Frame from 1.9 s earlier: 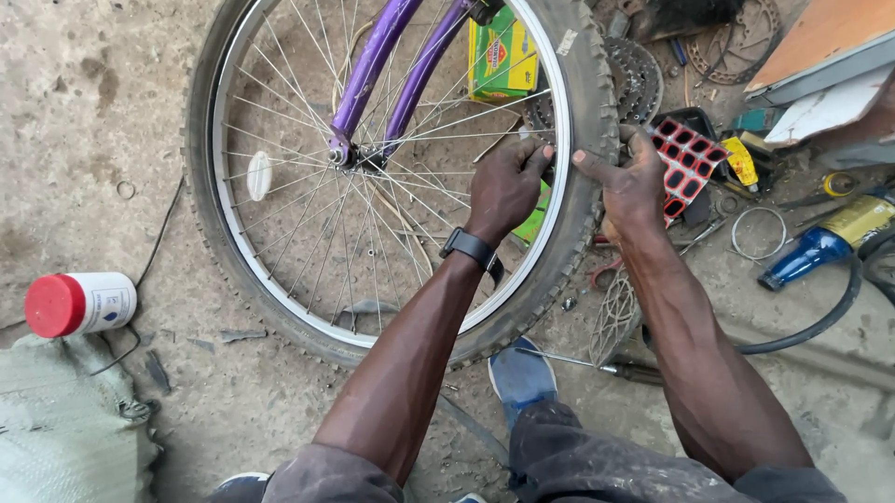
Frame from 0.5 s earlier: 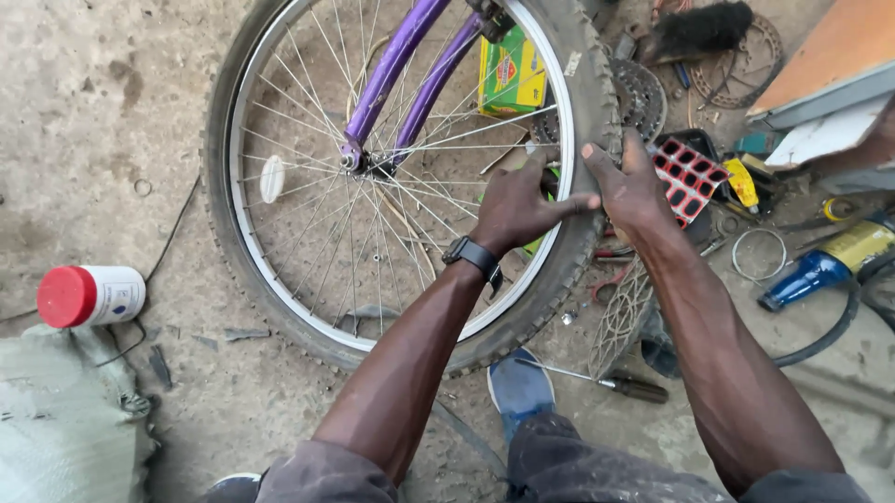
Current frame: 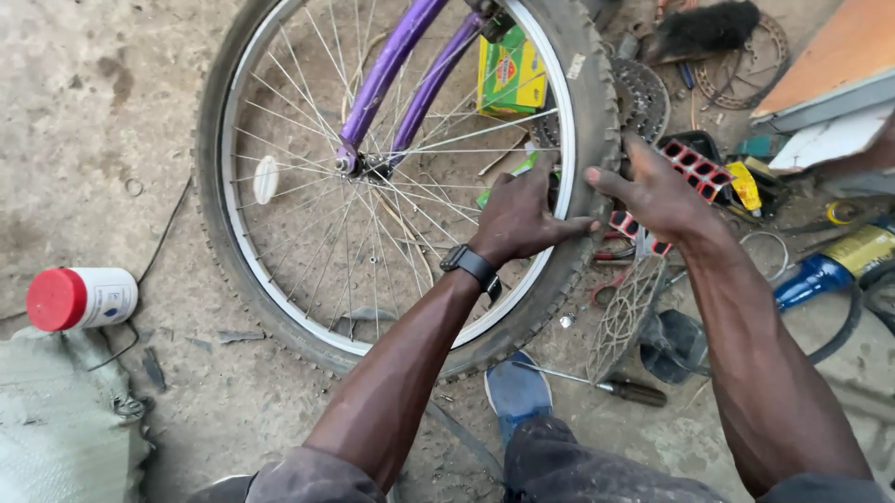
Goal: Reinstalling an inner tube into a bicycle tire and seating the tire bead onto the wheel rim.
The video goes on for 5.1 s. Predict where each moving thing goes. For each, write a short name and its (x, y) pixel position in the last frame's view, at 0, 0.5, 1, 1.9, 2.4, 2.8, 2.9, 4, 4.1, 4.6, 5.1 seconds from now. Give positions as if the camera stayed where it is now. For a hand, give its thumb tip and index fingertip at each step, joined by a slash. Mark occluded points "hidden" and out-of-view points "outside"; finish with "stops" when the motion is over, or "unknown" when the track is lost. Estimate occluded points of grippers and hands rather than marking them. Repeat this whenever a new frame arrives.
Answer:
left hand: (600, 226)/(563, 161) (553, 169)/(557, 181) (553, 160)/(557, 184) (564, 163)/(568, 170) (554, 161)/(563, 165) stops
right hand: (610, 160)/(621, 145) (591, 165)/(599, 146) (579, 169)/(592, 170) (589, 186)/(598, 180) (583, 165)/(596, 174) (578, 169)/(591, 172) (577, 168)/(585, 168) (578, 165)/(590, 159) (574, 168)/(588, 162) (574, 162)/(596, 177) (580, 163)/(590, 165)

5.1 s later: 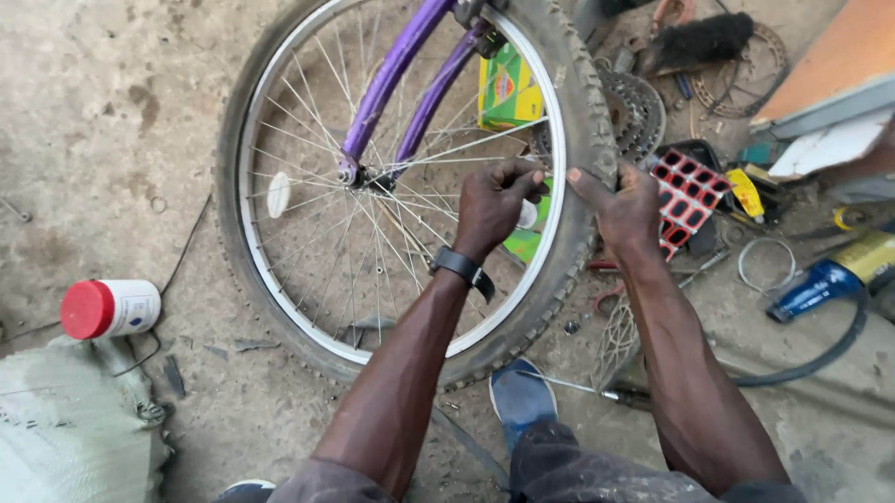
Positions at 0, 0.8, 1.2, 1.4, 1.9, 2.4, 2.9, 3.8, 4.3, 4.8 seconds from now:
left hand: (541, 175)/(547, 171) (548, 178)/(553, 180) (548, 173)/(553, 177) (547, 175)/(552, 175) (556, 177)/(557, 173) (550, 171)/(552, 180) (554, 172)/(554, 180) (554, 179)/(556, 181) (481, 347)/(475, 312) (495, 363)/(480, 318)
right hand: (569, 170)/(581, 172) (573, 171)/(574, 179) (572, 166)/(572, 172) (572, 177)/(575, 183) (567, 171)/(595, 157) (576, 56)/(584, 75) (561, 29)/(578, 42) (595, 252)/(588, 249) (530, 299)/(552, 273) (609, 230)/(607, 219)

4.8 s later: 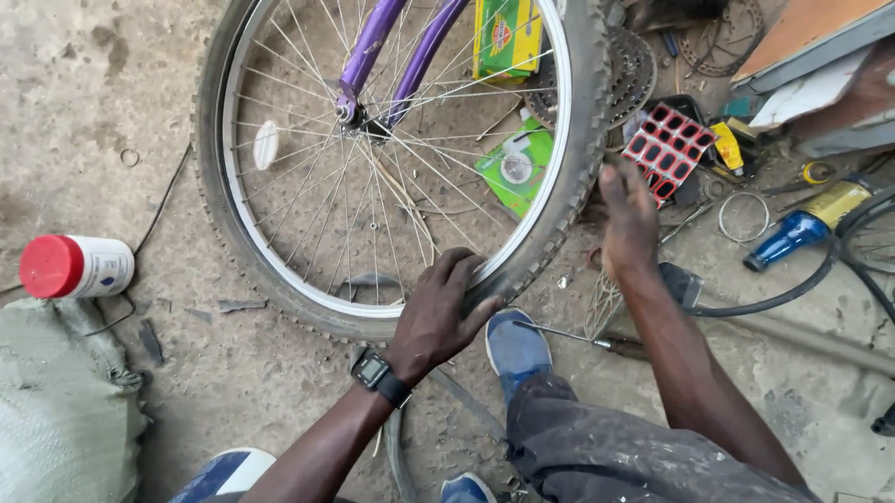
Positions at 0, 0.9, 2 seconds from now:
bicycle wheel with knobby tire: (394, 129) (397, 123) (400, 162)
left hand: (500, 305)/(483, 262) (550, 107)/(553, 116) (538, 161)/(553, 149)
right hand: (609, 170)/(605, 164) (593, 95)/(597, 96) (612, 142)/(600, 138)

